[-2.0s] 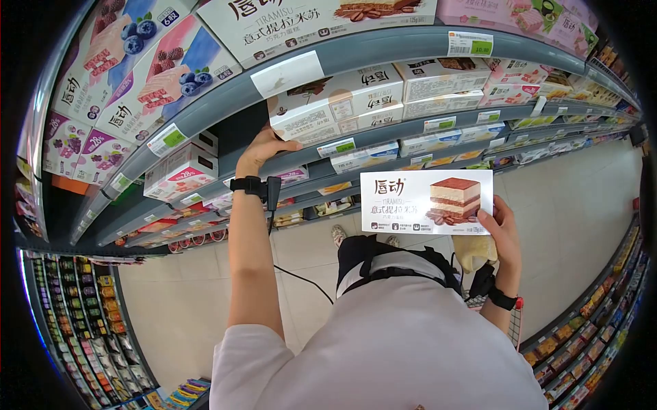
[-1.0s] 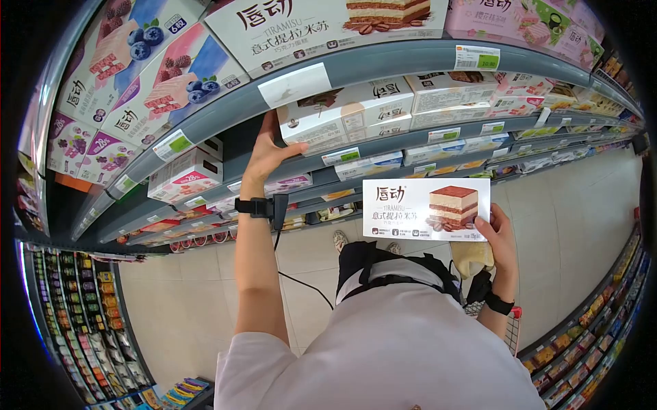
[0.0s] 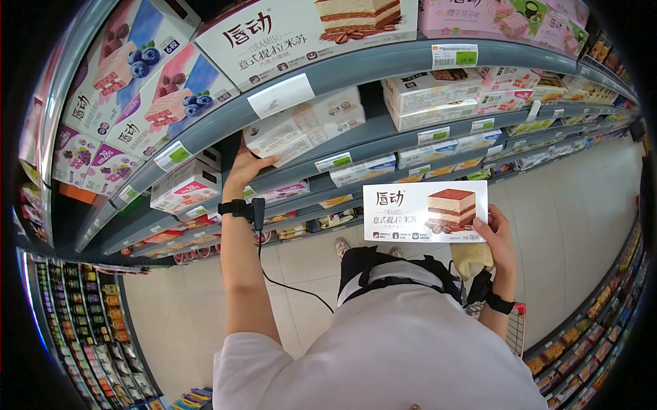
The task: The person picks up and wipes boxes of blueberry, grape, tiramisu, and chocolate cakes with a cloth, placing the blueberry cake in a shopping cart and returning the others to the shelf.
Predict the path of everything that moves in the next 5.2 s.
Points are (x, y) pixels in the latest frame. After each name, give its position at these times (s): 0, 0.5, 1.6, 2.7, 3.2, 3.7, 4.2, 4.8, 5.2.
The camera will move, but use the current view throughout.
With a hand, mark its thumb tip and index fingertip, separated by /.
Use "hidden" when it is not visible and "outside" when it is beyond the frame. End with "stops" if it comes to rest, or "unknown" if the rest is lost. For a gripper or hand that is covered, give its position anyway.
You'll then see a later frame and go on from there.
small tiramisu cake box: (425, 212) (412, 211) (411, 197) (400, 204) (411, 209) (413, 202) (407, 205) (382, 219) (390, 216)
yellow cloth: (473, 259) (465, 253) (456, 251) (441, 251) (451, 252) (450, 254) (449, 259) (445, 260) (460, 265)
white chocolate cake box with tan dots: (303, 120) (270, 126) (308, 108) (305, 106) (293, 105) stops
white chocolate cake box with tan dots: (311, 138) (283, 140) (314, 123) (311, 118) (295, 116) stops
left hand: (277, 161)/(254, 131) (300, 152)/(243, 146) (247, 116)/(236, 108) (263, 124)/(244, 115) (306, 167)/(315, 171) (306, 167)/(316, 175) (310, 167)/(318, 174) (294, 209)/(329, 204) (292, 201)/(331, 206)
right hand: (475, 221)/(475, 209) (463, 215)/(463, 202) (473, 212)/(466, 197) (446, 208)/(445, 210) (455, 209)/(455, 207) (463, 202)/(455, 208) (457, 207)/(453, 195) (456, 207)/(438, 204) (469, 215)/(454, 204)

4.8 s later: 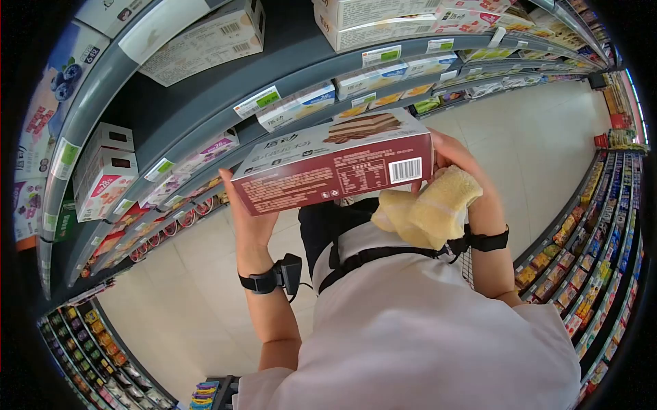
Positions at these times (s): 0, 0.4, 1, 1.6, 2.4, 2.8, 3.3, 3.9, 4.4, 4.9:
small tiramisu cake box: (334, 164) (345, 159) (335, 135) (376, 104) (323, 101) (291, 104) (265, 126) (239, 62) (244, 66) (265, 43)
yellow cloth: (428, 209) (446, 212) (435, 205) (429, 191) (384, 184) (364, 165) (366, 170) (307, 116) (343, 144) (382, 158)
white chocolate cake box with tan dots: (200, 37) (200, 37) (200, 37) (171, 71) (134, 131) (123, 148) (130, 129) stops
white chocolate cake box with tan dots: (210, 57) (210, 57) (210, 57) (189, 84) (154, 141) (142, 167) (146, 147) stops
left hand: (217, 174)/(260, 156) (210, 164)/(262, 159) (240, 165)/(233, 103) (187, 82)/(178, 78) (164, 126)/(115, 134) (152, 150)/(111, 177) (209, 163)/(183, 134) (203, 95)/(176, 82) (195, 105)/(171, 89) (243, 119)/(184, 104)
right hand: (438, 138)/(407, 135) (455, 148)/(427, 134) (431, 157)/(415, 119) (461, 138)/(441, 119) (408, 124)/(394, 107) (373, 112)/(369, 84) (354, 125)/(357, 72) (309, 68)/(316, 30) (345, 97)/(343, 71) (390, 112)/(386, 95)

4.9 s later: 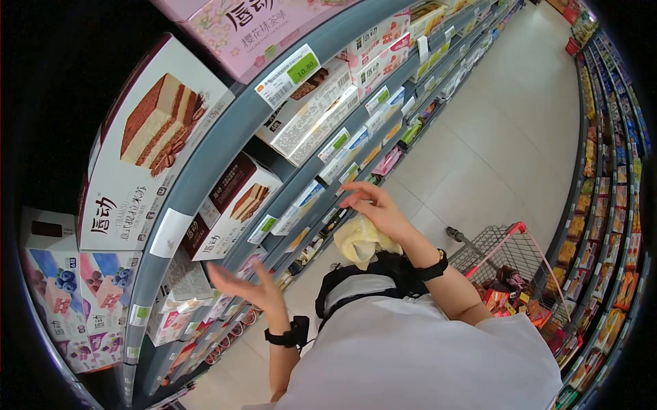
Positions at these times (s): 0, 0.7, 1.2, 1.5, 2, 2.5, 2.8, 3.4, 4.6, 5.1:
yellow cloth: (363, 241) (405, 230) (426, 235) (435, 236) (443, 240) (444, 243) (445, 241) (443, 237) (444, 233) (438, 217)
white chocolate cake box with yellow dots: (306, 108) (311, 118) (355, 199) (371, 202) (370, 222) (365, 229) (367, 226) (369, 220) (376, 222) (390, 185)
left hand: (253, 259)/(210, 266) (298, 162)/(242, 134) (337, 250)/(290, 203) (359, 253)/(306, 205) (320, 245)/(305, 223) (296, 248)/(306, 232) (298, 241)/(310, 229) (305, 232)/(320, 232) (323, 235)/(322, 227) (355, 226)/(315, 168)
right hand: (353, 203)/(345, 188) (397, 185)/(385, 175) (430, 178)/(404, 164) (434, 183)/(414, 170) (438, 197)/(421, 175) (431, 201)/(414, 178) (433, 198)/(416, 178) (432, 190)/(416, 180) (438, 184)/(419, 178) (443, 166)/(429, 157)

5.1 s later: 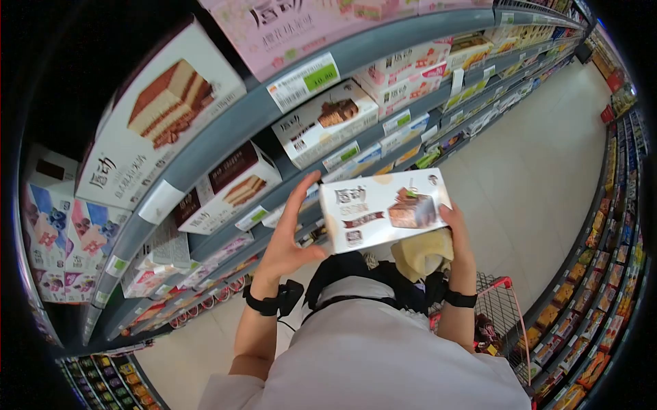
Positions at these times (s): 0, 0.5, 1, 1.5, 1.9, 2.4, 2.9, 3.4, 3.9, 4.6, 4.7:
yellow cloth: (422, 255) (456, 239) (473, 190) (468, 182) (445, 175) (396, 157) (374, 133) (371, 147) (375, 156) (387, 160) (386, 160)
white chocolate cake box with yellow dots: (386, 210) (413, 209) (422, 183) (416, 178) (389, 155) (316, 124) (325, 103) (332, 101) (326, 105) (329, 109) (330, 108)
white chocolate cake box with yellow dots: (325, 122) (337, 123) (333, 122) (335, 119) (336, 135) stops
left hand: (333, 244)/(311, 177) (341, 141)/(315, 103) (344, 129)/(337, 98) (317, 130)/(297, 110) (303, 137)/(284, 126) (273, 174)/(244, 155) (277, 145)/(255, 133) (287, 140)/(272, 129) (291, 143)/(276, 130) (300, 156)/(281, 142) (300, 158)/(282, 144)
right hand: (441, 207)/(431, 193) (468, 190)/(455, 176) (466, 150)/(444, 139) (457, 142)/(434, 131) (441, 132)/(426, 114) (381, 116)/(374, 87) (373, 103)/(375, 72) (380, 114)/(383, 75) (381, 122)/(383, 85) (384, 122)/(384, 93) (384, 123)/(383, 93)

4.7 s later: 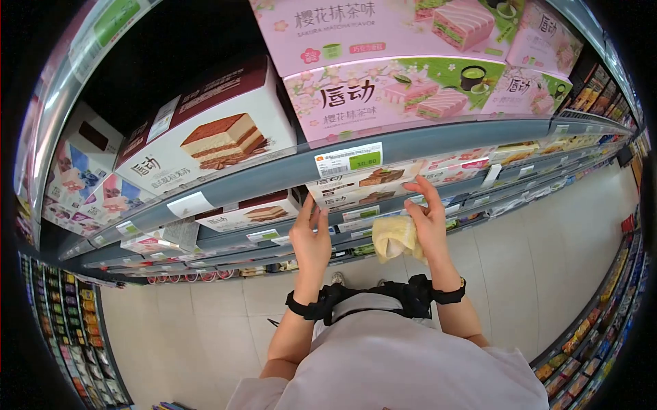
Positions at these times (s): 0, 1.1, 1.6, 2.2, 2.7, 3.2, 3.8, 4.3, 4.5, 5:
small tiramisu cake box: (249, 212) (224, 220) (257, 215) (271, 205) stops
yellow cloth: (396, 238) (286, 276) (280, 279) (324, 366) outside outside outside outside outside outside
left hand: (324, 210)/(313, 191) (193, 218)/(199, 214) (212, 216)/(220, 218) unknown
right hand: (408, 205)/(418, 176) (281, 240)/(301, 203) (284, 245)/(310, 217) unknown

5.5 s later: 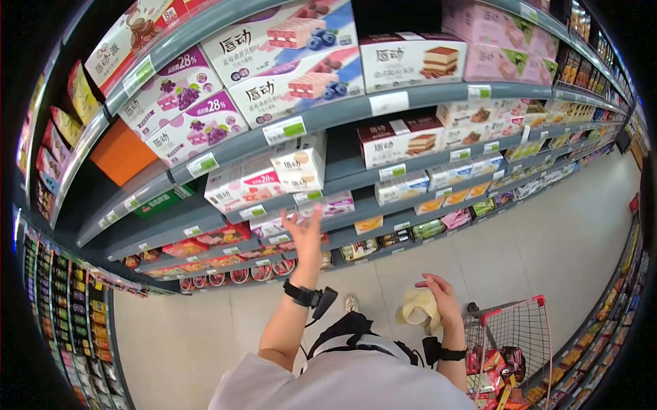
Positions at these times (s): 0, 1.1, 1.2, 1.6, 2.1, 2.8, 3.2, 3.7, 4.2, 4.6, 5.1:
yellow cloth: (420, 309) (376, 224) (372, 220) (361, 220) (381, 233) (448, 244) (453, 240) (443, 234) (432, 239) (426, 249) (416, 259)
white chocolate cake box with tan dots: (298, 162) (309, 168) (311, 172) (314, 194) (338, 238) (414, 234) (454, 200) (432, 195) (417, 203) (406, 228) (392, 265)
white chocolate cake box with tan dots: (303, 181) (317, 195) (319, 201) (315, 244) (310, 236) (341, 236) (342, 227) (334, 233) (321, 240) (322, 250) (338, 252)
left hand: (320, 210)/(294, 206) (310, 187)/(311, 189) (312, 194)/(313, 195) (304, 238)/(307, 229) (289, 268)/(291, 260) (301, 236)/(307, 231) (293, 230)/(302, 226) (287, 236)/(299, 234) (277, 247)/(290, 245) (284, 256)/(297, 255) (302, 262)/(307, 259)
right hand: (430, 280)/(423, 277) (367, 193)/(361, 194) (364, 187)/(358, 187) (346, 185)/(348, 178) (359, 208)/(359, 197) (451, 203)/(441, 204) (482, 196)/(469, 189) (465, 188)/(453, 184) (447, 189)/(437, 190) (430, 201)/(427, 205) (407, 224)/(410, 227)

